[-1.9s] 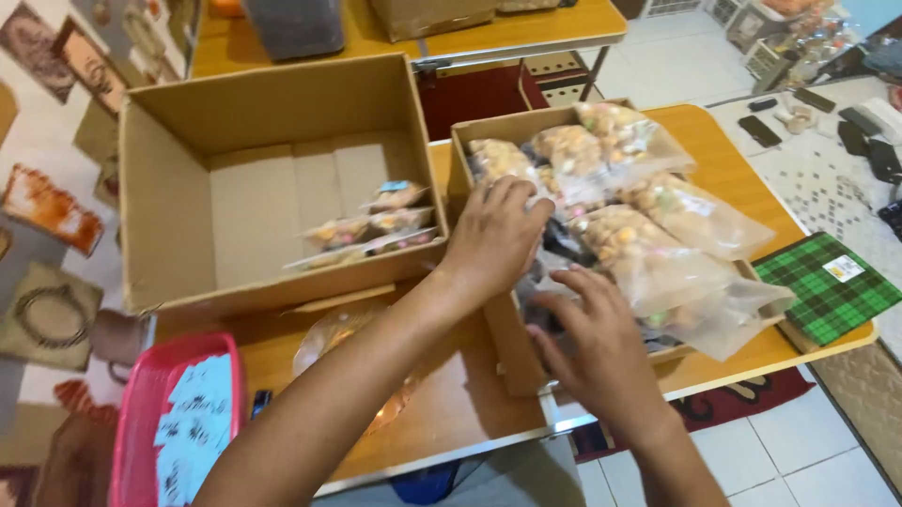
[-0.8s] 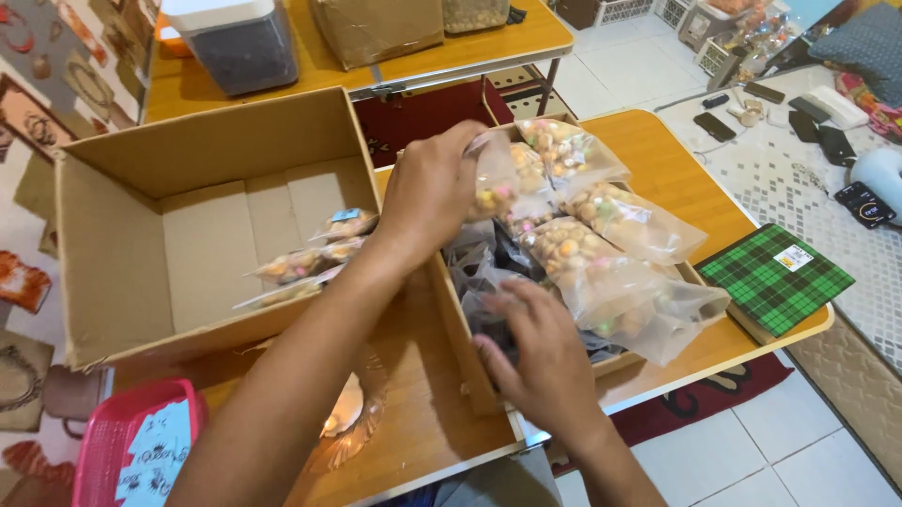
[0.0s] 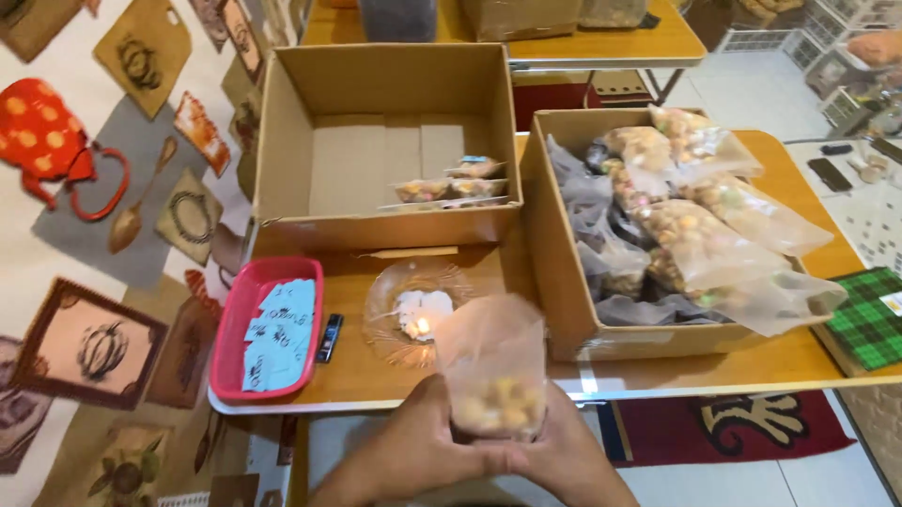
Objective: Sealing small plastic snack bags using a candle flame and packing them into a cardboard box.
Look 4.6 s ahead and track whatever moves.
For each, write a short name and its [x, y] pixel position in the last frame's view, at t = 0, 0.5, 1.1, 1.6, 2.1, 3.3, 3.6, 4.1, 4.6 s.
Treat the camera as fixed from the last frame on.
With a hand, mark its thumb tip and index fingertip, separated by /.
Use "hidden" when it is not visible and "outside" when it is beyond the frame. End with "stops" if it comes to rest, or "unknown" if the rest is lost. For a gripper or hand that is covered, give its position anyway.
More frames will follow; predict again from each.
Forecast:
translucent plastic bag of colorful snacks: [493, 375] [422, 417] [442, 429] [427, 434] [407, 446] [450, 390] [425, 373] stops
left hand: [526, 462]/[532, 407] [423, 408]/[421, 368] [376, 427]/[381, 408] [368, 426]/[338, 416] [386, 436]/[401, 399] [367, 393]/[399, 329] [460, 437]/[442, 398] [448, 427]/[443, 406] [451, 438]/[455, 396]
right hand: [469, 455]/[470, 391] [429, 483]/[424, 443] [453, 501]/[429, 431] [448, 501]/[423, 434] outside/[402, 445] [449, 469]/[444, 417] [436, 450]/[437, 430] [445, 443]/[434, 432] [451, 436]/[447, 434]

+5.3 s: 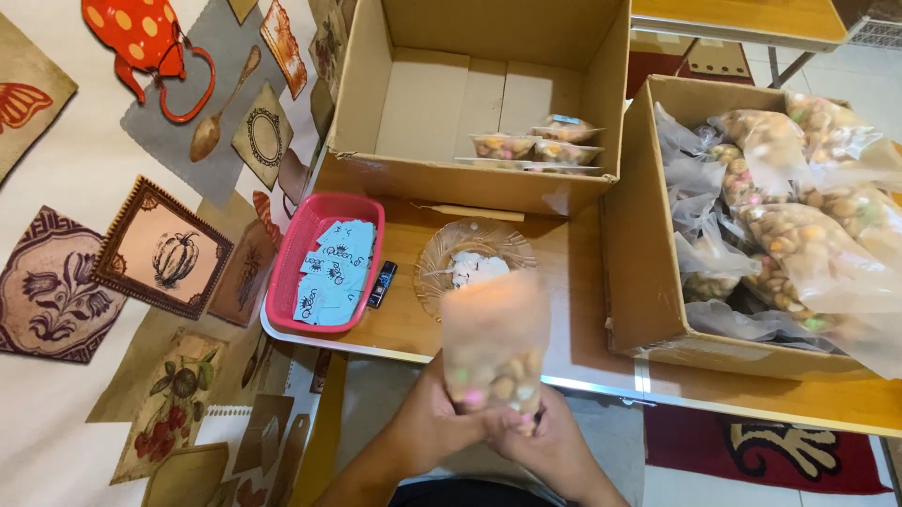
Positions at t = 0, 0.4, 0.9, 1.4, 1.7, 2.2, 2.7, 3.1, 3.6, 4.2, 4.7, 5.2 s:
translucent plastic bag of colorful snacks: [495, 352] [494, 347] [478, 326] [467, 327] [463, 328] [444, 316] [457, 340] [446, 341] [483, 407] [469, 407] [410, 389] [349, 391]
left hand: [524, 427]/[517, 363] [515, 401]/[507, 347] [513, 380]/[484, 331] [517, 393]/[519, 355] [518, 392]/[516, 331] [493, 365]/[492, 319] [485, 370]/[486, 361] [482, 395]/[487, 365] [492, 467]/[500, 423] [469, 472]/[496, 427] [427, 432]/[428, 395] [365, 428]/[369, 396]
right hand: [485, 426]/[486, 400] [478, 431]/[476, 400] [495, 416]/[471, 417] [487, 418]/[510, 336] [470, 413]/[463, 428] [451, 430]/[441, 454] [484, 415]/[473, 373] [503, 424]/[481, 390] [520, 382]/[509, 392] [497, 372]/[493, 376] [376, 257]/[372, 259] [332, 283]/[312, 260]

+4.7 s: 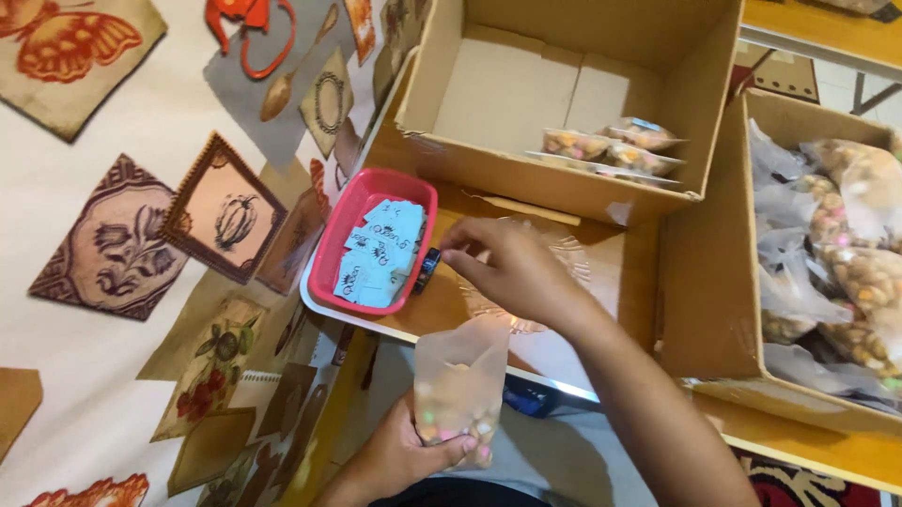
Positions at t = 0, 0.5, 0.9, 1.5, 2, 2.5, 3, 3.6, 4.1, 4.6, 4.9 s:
translucent plastic bag of colorful snacks: [459, 393] [395, 385] [393, 382] [480, 387] [552, 416] [556, 444] [552, 451] [540, 462] [547, 415] stops
small light-blue paper label: hidden hidden hidden [486, 316] [602, 373] [575, 444] [561, 451] [548, 444] [546, 412] [546, 420] [542, 427]
left hand: [475, 442]/[477, 402] [410, 427]/[413, 392] [409, 426]/[412, 401] [485, 432]/[495, 379] [551, 466]/[554, 422] [560, 484]/[574, 415] [569, 491]/[572, 430] [555, 480]/[563, 419] [557, 474]/[563, 380] [551, 456]/[543, 345] [551, 453]/[538, 344]
right hand: [447, 254]/[440, 254] [378, 266]/[359, 240] [372, 246]/[372, 243] [506, 299]/[506, 305] [623, 363]/[611, 359] [631, 409]/[583, 432] [606, 408]/[570, 435] [573, 395]/[570, 430] [563, 396]/[570, 408] [564, 400]/[578, 414] [568, 413]/[555, 419]

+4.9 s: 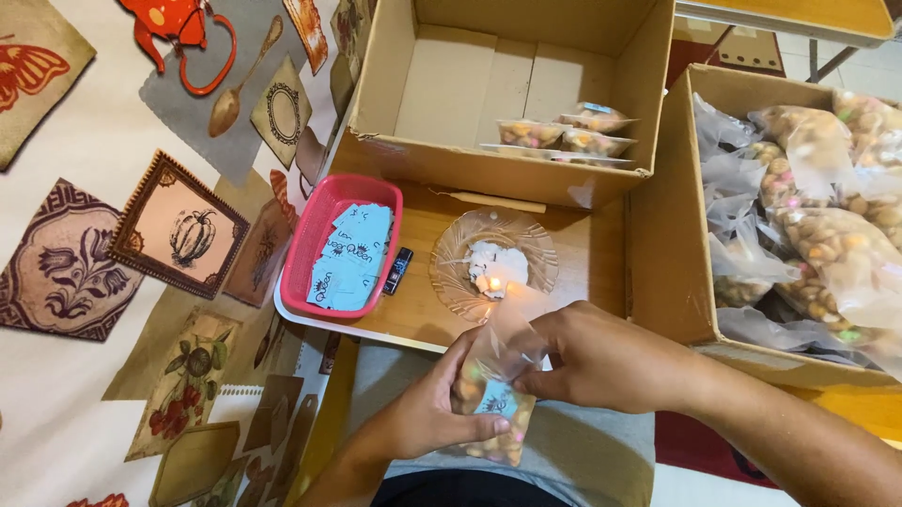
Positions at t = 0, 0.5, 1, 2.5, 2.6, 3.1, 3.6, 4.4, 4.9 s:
translucent plastic bag of colorful snacks: [499, 384] [499, 385] [493, 410] [514, 408] [514, 418] [529, 408] [513, 385] [544, 414] [547, 398]
small light-blue paper label: [498, 401] [502, 409] [479, 446] [481, 459] [485, 459] [498, 458] [495, 434] [537, 445] [538, 423]
left hand: [506, 425]/[495, 324] [506, 412]/[510, 335] [477, 454]/[505, 405] [479, 473]/[508, 427] [485, 475]/[507, 432] [498, 476]/[526, 433] [502, 444]/[515, 398] [534, 414]/[547, 383] [513, 376]/[523, 367]
right hand: [518, 384]/[507, 392] [516, 389]/[503, 396] [550, 397]/[537, 389] [614, 409]/[567, 395] [605, 396]/[550, 371] [586, 376]/[524, 333] [649, 345]/[619, 333] [609, 394]/[593, 392] [612, 377]/[609, 371]

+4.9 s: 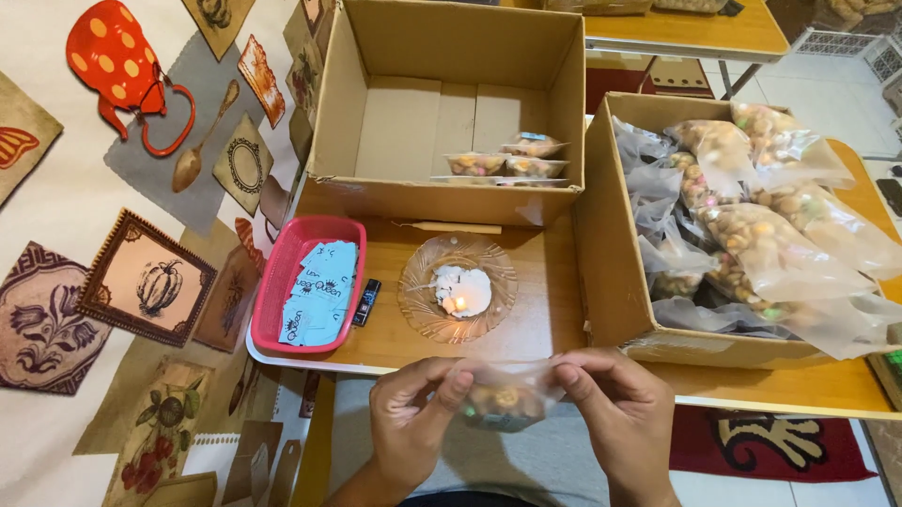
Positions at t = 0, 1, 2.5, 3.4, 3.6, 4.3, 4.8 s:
translucent plastic bag of colorful snacks: [503, 396] [485, 394] [504, 421] [508, 400] [503, 399] [522, 402] [523, 399]
small light-blue paper label: [498, 420] [492, 419] [507, 443] [497, 439] [497, 433] [522, 423] hidden
left hand: [468, 378]/[478, 369] [425, 371]/[433, 355] [523, 401]/[474, 417] [492, 393]/[513, 391] [488, 387]/[498, 404] [494, 384]/[497, 372] [484, 378]/[485, 367]
right hand: [561, 370]/[559, 364] [547, 367]/[543, 359] [470, 357]/[517, 357] [606, 315]/[593, 326] [585, 377]/[562, 342] [570, 383]/[568, 377] [571, 384]/[569, 376]

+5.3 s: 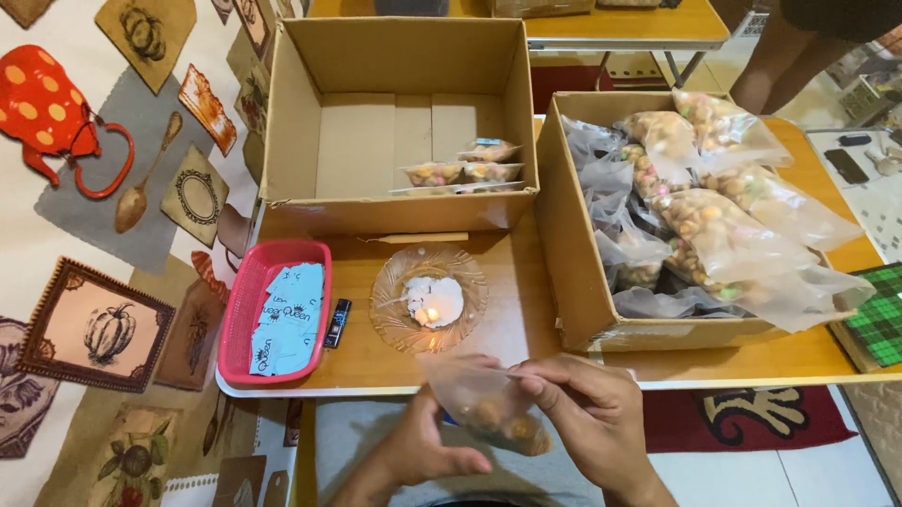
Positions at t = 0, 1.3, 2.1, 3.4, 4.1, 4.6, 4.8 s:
translucent plastic bag of colorful snacks: [486, 404] [457, 397] [482, 417] [482, 412] [460, 396] [462, 392] [463, 384]
small light-blue paper label: hidden [464, 429] [488, 443] hidden hidden hidden hidden
left hand: [489, 467]/[488, 365] [476, 436]/[473, 411] [441, 407]/[450, 386] [432, 409]/[434, 397] [416, 389]/[421, 380] [416, 380]/[421, 374] [420, 377]/[417, 371]
right hand: [524, 381]/[514, 378] [544, 327]/[534, 320] [536, 374]/[536, 366] [535, 381]/[535, 392] [529, 388]/[515, 393] [522, 386]/[516, 355] [522, 375]/[518, 369]

